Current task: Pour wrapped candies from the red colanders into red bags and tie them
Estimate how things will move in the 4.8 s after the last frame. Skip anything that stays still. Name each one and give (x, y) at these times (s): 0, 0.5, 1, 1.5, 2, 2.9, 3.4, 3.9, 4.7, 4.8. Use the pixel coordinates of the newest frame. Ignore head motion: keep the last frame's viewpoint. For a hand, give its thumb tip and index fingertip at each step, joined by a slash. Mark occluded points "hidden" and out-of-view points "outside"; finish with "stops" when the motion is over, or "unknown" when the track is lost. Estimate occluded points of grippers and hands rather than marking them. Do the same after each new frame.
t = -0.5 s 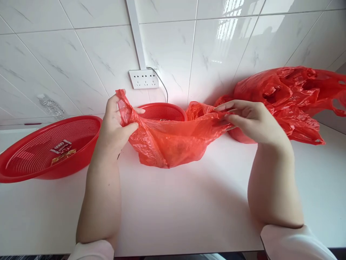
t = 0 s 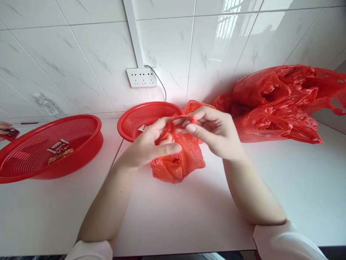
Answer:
red plastic bag: hidden (169, 163) (157, 160) (170, 155) (176, 164) (197, 159) hidden hidden outside outside
left hand: (178, 139)/(179, 127) (178, 129)/(179, 146) (174, 134)/(179, 133) (168, 132)/(176, 131) (176, 135)/(185, 128) (170, 154)/(162, 159) (169, 152)/(167, 149) (169, 152)/(167, 147) (169, 153)/(168, 151) (171, 153)/(170, 151)
right hand: (194, 126)/(195, 127) (186, 134)/(177, 130) (190, 156)/(183, 156) (184, 126)/(174, 117) (193, 127)/(186, 125) (213, 151)/(206, 140) unknown

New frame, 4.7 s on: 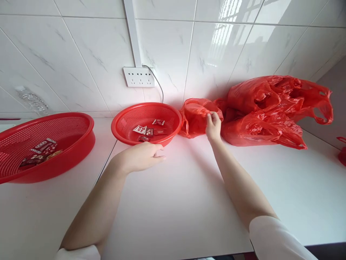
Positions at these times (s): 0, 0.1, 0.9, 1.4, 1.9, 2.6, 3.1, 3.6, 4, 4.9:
red plastic bag: (199, 116) (203, 114) (180, 123) (179, 152) (170, 166) (173, 170) (186, 173) (173, 175) (168, 176) (171, 184)
left hand: (166, 157)/(165, 154) (168, 157)/(166, 155) (158, 139)/(150, 114) (159, 148)/(143, 167) (166, 152)/(143, 161) (174, 145)/(171, 154) (180, 164)/(185, 165) unknown
right hand: (209, 116)/(204, 117) (220, 111)/(216, 112) (211, 121)/(207, 119) (217, 118)/(216, 120) (187, 144)/(184, 148) (184, 152)/(178, 155) (190, 172)/(188, 174) (196, 179)/(182, 169) (182, 168)/(179, 166) (182, 168)/(172, 155)

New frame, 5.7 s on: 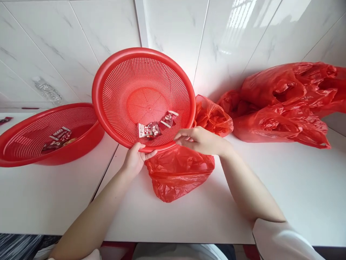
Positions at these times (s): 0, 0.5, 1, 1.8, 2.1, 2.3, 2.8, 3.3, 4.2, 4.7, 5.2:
red plastic colander: (144, 100) (156, 106) (156, 111) (157, 111) (157, 111) (157, 110) (159, 111) (163, 110) (165, 111) (166, 110) (163, 112)
red candy packet with white ends: (169, 118) (169, 118) (175, 143) (175, 136) (187, 156) (191, 163) stops
small dark red candy: (151, 131) (151, 131) (151, 131) (151, 131) (151, 131) (151, 131) (151, 131) (180, 140) (186, 156) (194, 181) (194, 181)
pink candy packet: (167, 125) (167, 125) (167, 125) (167, 125) (167, 125) (167, 125) (167, 125) (167, 125) (167, 125) (167, 125) (177, 141)
left hand: (147, 145)/(145, 147) (152, 150)/(155, 148) (151, 149)/(154, 148) (151, 149)/(155, 147) (150, 149)/(154, 148) (152, 149)/(154, 149) (154, 152)/(158, 153) (153, 152)/(159, 151) (153, 152)/(159, 151) (156, 153)/(160, 152) (153, 151)/(156, 150)
right hand: (182, 143)/(175, 144) (174, 146)/(169, 135) (178, 147)/(172, 144) (179, 133)/(180, 134) (187, 143)/(185, 144) (182, 136)/(180, 137) (166, 156)/(160, 145) (176, 133)/(170, 134) (174, 135)/(170, 147) (173, 147)/(172, 135) (179, 142)/(173, 144)

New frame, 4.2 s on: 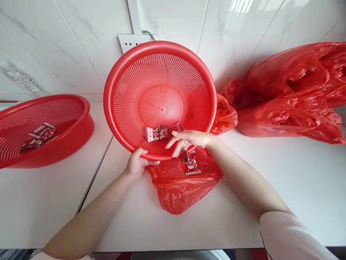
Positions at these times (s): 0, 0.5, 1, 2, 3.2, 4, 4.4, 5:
small dark red candy: (187, 155) (195, 184) stops
pink candy packet: (176, 130) (176, 130) (175, 138) (180, 156) (187, 173) stops
pink candy with white heart: (163, 133) (163, 133) (163, 133) (163, 133) (179, 116) (185, 180) stops
white candy packet with red print: (153, 134) (153, 134) (153, 134) (153, 134) (153, 134) (153, 134) (164, 141) (173, 135)
right hand: (172, 131)/(167, 145) (171, 144)/(169, 131) (177, 140)/(171, 141) (181, 155)/(179, 155) (183, 117)/(182, 114) (163, 153)/(157, 134) (166, 144)/(161, 141) (170, 131)/(168, 129)

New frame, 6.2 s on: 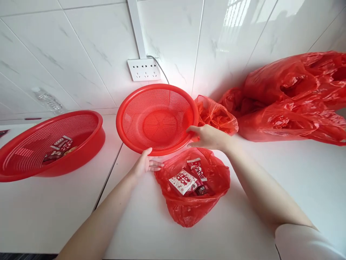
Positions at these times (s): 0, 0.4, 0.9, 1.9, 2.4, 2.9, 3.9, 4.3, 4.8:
red plastic colander: (51, 144) (51, 144) (91, 135) (155, 120) stops
red plastic colander: (157, 120) (154, 111) (164, 82) outside (22, 185) (28, 156) stops
red plastic bag: (192, 186) (192, 186) (192, 186) (192, 186) (192, 186) (192, 186) (196, 174) (182, 153) (171, 156)
left hand: (151, 148)/(162, 155) (127, 148)/(121, 144) unknown
right hand: (189, 144)/(186, 134) (187, 126)/(191, 122) (206, 114)/(210, 107) (113, 182)/(114, 165) (90, 182)/(93, 168) (149, 174)/(142, 174) (231, 122)/(237, 129) (225, 108)/(222, 112) (228, 100)/(233, 114)

